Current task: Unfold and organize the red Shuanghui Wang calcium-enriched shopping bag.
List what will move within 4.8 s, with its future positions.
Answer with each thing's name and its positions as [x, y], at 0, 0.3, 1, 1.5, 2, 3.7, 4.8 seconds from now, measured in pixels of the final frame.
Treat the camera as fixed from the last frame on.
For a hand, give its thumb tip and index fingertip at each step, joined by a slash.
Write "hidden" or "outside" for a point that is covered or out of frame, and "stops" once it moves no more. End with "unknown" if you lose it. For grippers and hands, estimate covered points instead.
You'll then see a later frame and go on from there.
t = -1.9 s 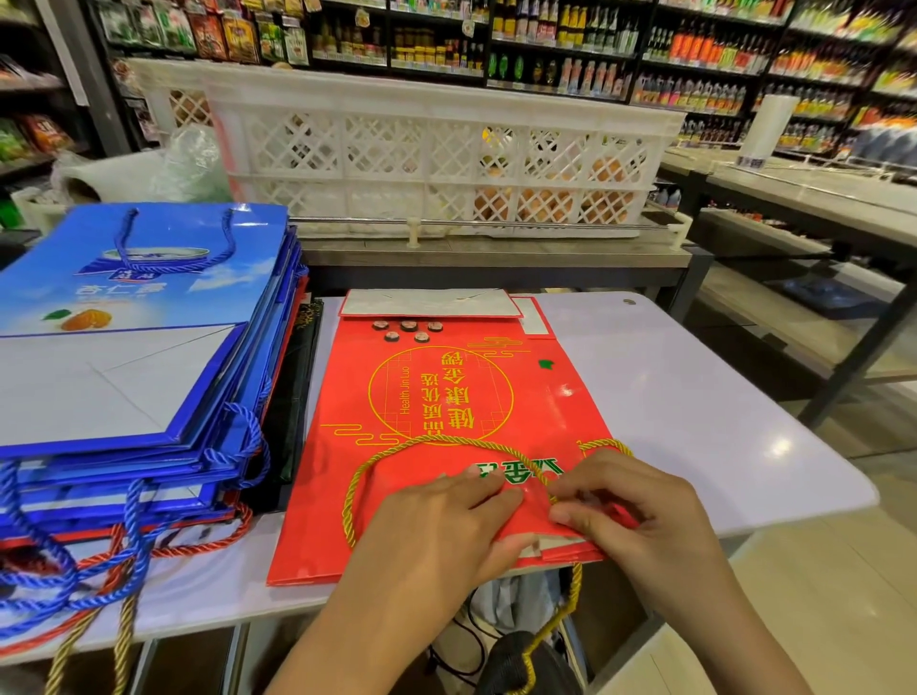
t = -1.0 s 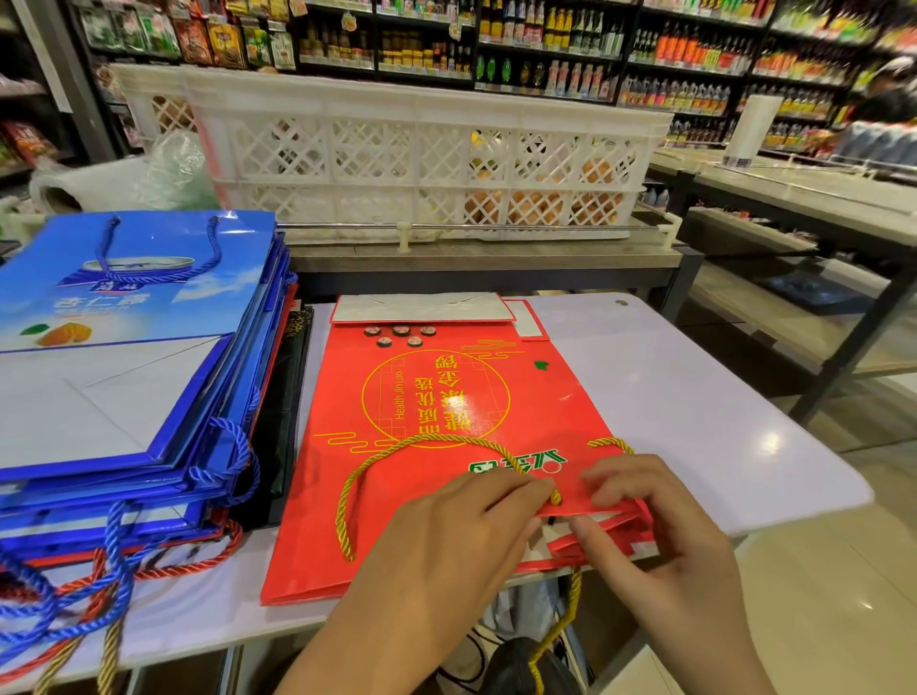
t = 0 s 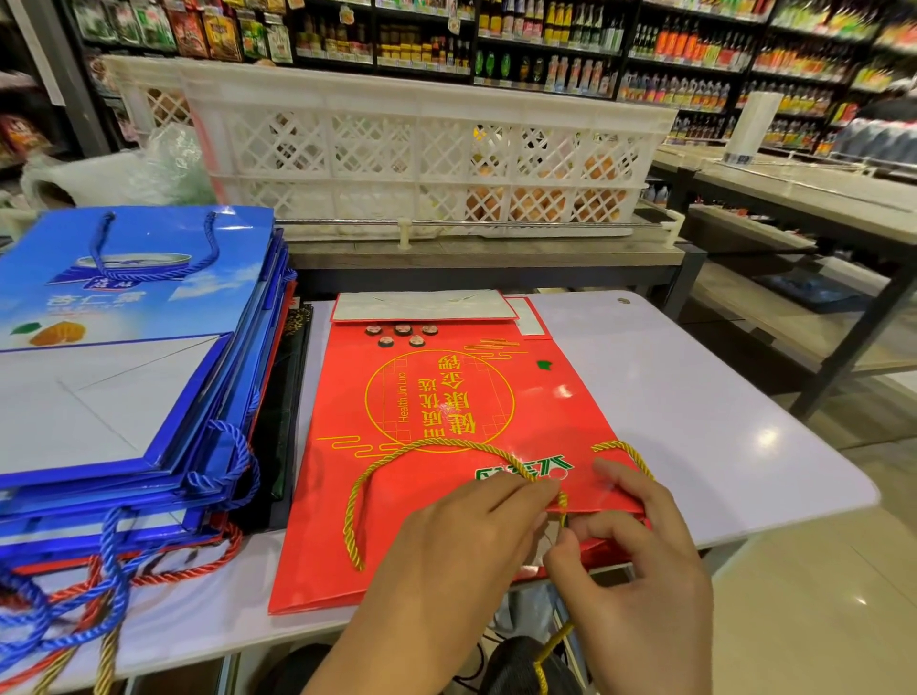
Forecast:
red Jinluo gift bag with gold circle: [446, 433] [446, 433] [445, 435] [445, 435] [450, 424] [426, 308] [463, 382]
left hand: [541, 521]/[568, 483] [542, 521]/[557, 502] [553, 516]/[552, 503] [554, 513]/[554, 504] [549, 493]/[556, 469] [335, 93]/[334, 137] [650, 530]/[646, 488]
right hand: [559, 539]/[555, 547] [561, 549]/[560, 558] [550, 494]/[551, 508] [563, 460]/[555, 485] [641, 424]/[611, 429] [537, 379]/[523, 371] [556, 394]/[554, 383]

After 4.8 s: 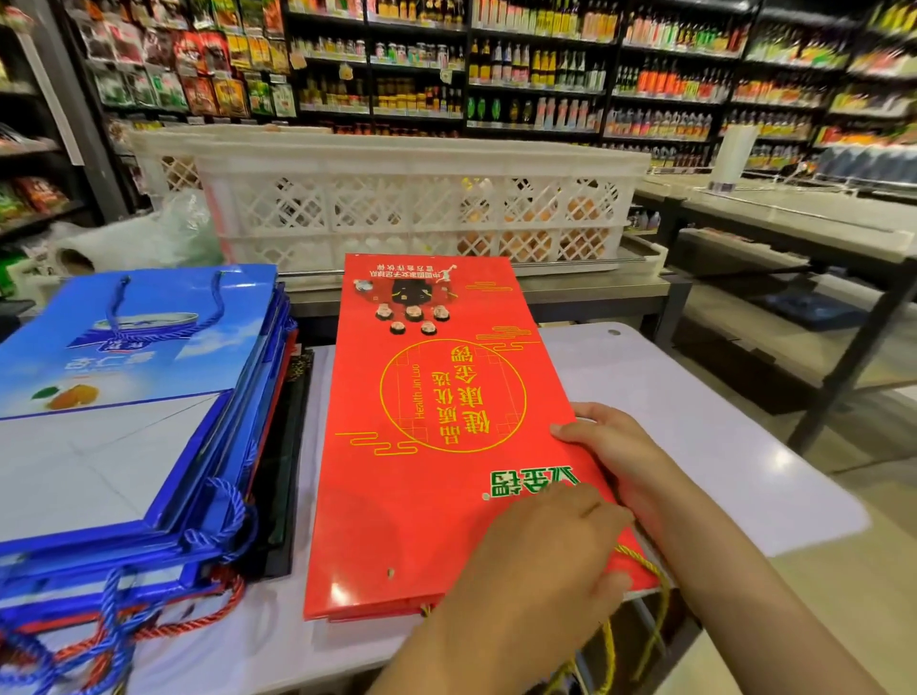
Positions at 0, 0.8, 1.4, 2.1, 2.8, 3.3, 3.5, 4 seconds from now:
left hand: [633, 565]/[632, 522] [511, 428]/[514, 448] [451, 426]/[449, 443] [445, 498]/[455, 493] [391, 632]/[389, 533] [414, 560]/[402, 509] [418, 572]/[402, 513] [424, 577]/[402, 517]
right hand: [547, 430]/[545, 419] [548, 435]/[546, 420] [509, 488]/[514, 500] [495, 450]/[496, 440] [407, 508]/[451, 470] [423, 479]/[415, 478] [425, 505]/[429, 476] [424, 545]/[424, 519]

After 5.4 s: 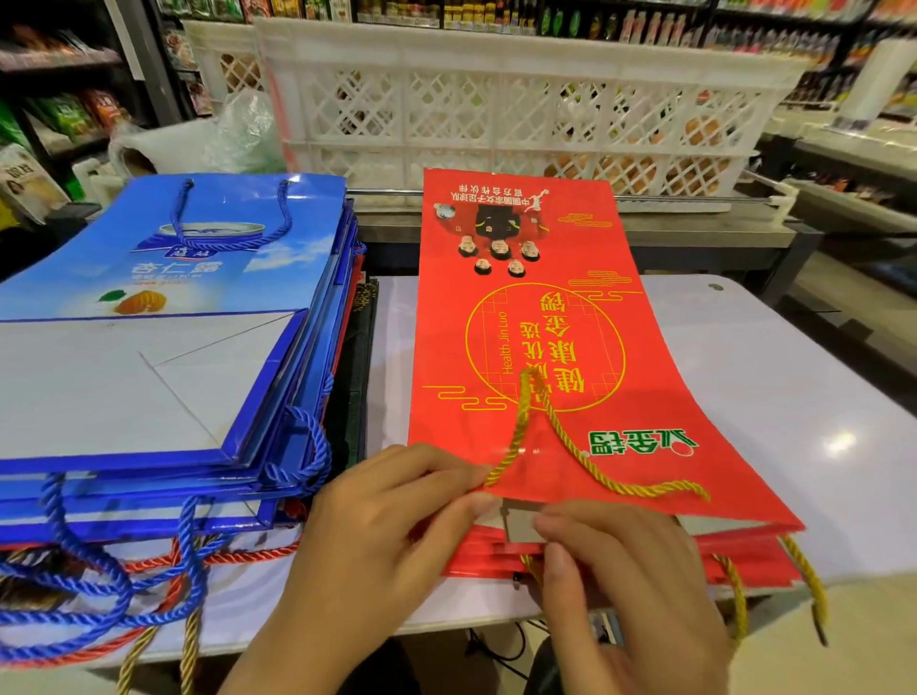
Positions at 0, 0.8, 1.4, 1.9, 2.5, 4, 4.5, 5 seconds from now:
red Jinluo gift bag with gold circle: [550, 364] [557, 374] [557, 370] [561, 375] [563, 367] [511, 316] [402, 276] [255, 305]
left hand: [483, 483]/[491, 468] [492, 474]/[512, 482] [511, 498]/[515, 482] [525, 514]/[486, 504] [537, 526]/[487, 504] [649, 184]/[585, 195] outside [4, 187]/[35, 196]
right hand: [550, 544]/[528, 540] [498, 515]/[492, 478] [563, 528]/[544, 549] [506, 455]/[520, 484] [570, 415]/[569, 442] [702, 382]/[622, 298] [516, 322]/[501, 329] [405, 324]/[414, 286]

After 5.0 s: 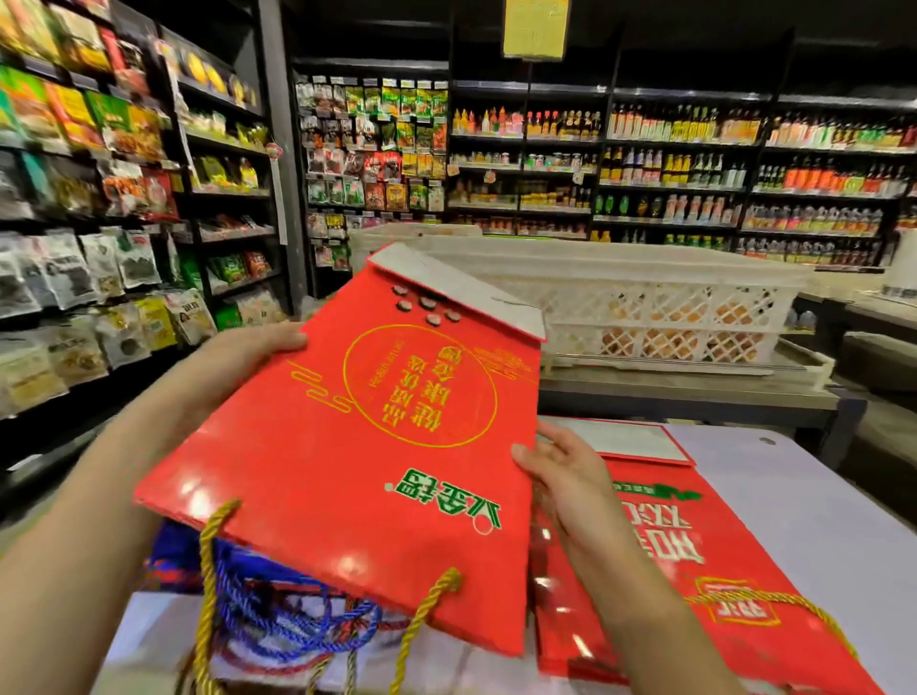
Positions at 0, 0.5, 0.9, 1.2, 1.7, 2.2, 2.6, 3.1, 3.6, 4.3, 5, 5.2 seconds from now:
red Jinluo gift bag with gold circle: [394, 430] [349, 455] [361, 459] [359, 457] [370, 467] [367, 466] [342, 444] [300, 448] stops
red Shuanghui Wang shopping bag: [666, 545] [666, 545] [666, 545] [666, 545] [666, 545] [666, 545] [666, 545] [612, 526] [568, 514] [575, 526] stops
left hand: [286, 355]/[283, 355] [242, 404]/[251, 402] [250, 414]/[258, 415] [245, 411]/[254, 407] [327, 446]/[323, 403] [347, 446]/[323, 401] [401, 421]/[382, 387] [605, 582]/[601, 529] [545, 555]/[543, 521] [540, 505]/[550, 517] [553, 482]/[553, 474] [616, 540]/[626, 530]
right hand: [507, 454]/[511, 427] [443, 432]/[443, 417] [447, 433]/[440, 420] [442, 427]/[437, 416] [361, 447]/[408, 406] [367, 444]/[406, 414] [484, 453]/[479, 422] [672, 588]/[655, 553] [606, 576]/[596, 569] [655, 538]/[656, 567] [645, 529]/[637, 556] [636, 541]/[625, 560]

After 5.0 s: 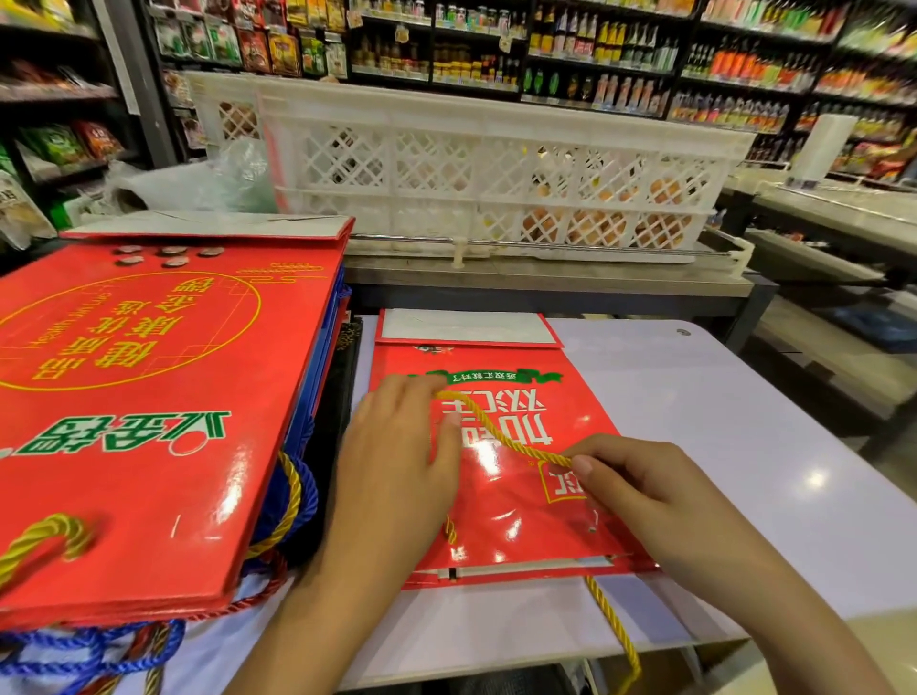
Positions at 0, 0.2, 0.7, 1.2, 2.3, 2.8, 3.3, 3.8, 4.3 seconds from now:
left hand: [453, 401]/[455, 389] [529, 468]/[542, 449] [601, 510]/[568, 472] [586, 553]/[548, 527] [582, 526]/[539, 529] [583, 514]/[574, 486] [583, 508]/[581, 496] [587, 516]/[575, 514] [594, 516]/[561, 522]
right hand: [565, 450]/[553, 482] [553, 465]/[538, 489] [583, 475]/[584, 446] [599, 486]/[587, 466] [602, 496]/[584, 492] [636, 476]/[622, 495] [591, 509]/[586, 507] [595, 534]/[601, 555] [629, 472]/[618, 498]

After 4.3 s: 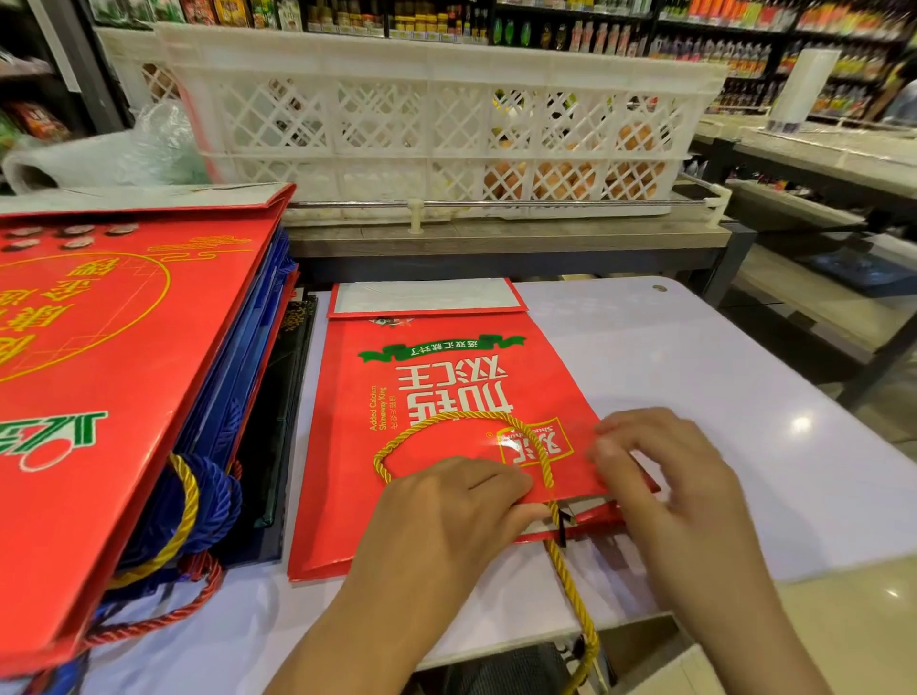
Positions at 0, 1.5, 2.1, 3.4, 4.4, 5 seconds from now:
red Shuanghui Wang shopping bag: [450, 410] [451, 405] [450, 410] [500, 426] [482, 419] [482, 428]
left hand: [553, 493]/[524, 499] [538, 479]/[515, 467] [628, 332]/[557, 319] [366, 408]/[370, 435] [501, 603]/[525, 557] [446, 476]/[455, 491]
right hand: [589, 443]/[581, 470] [607, 389]/[590, 417] [637, 409]/[592, 386] [617, 451]/[621, 405] [593, 422]/[588, 398] [483, 532]/[512, 549]

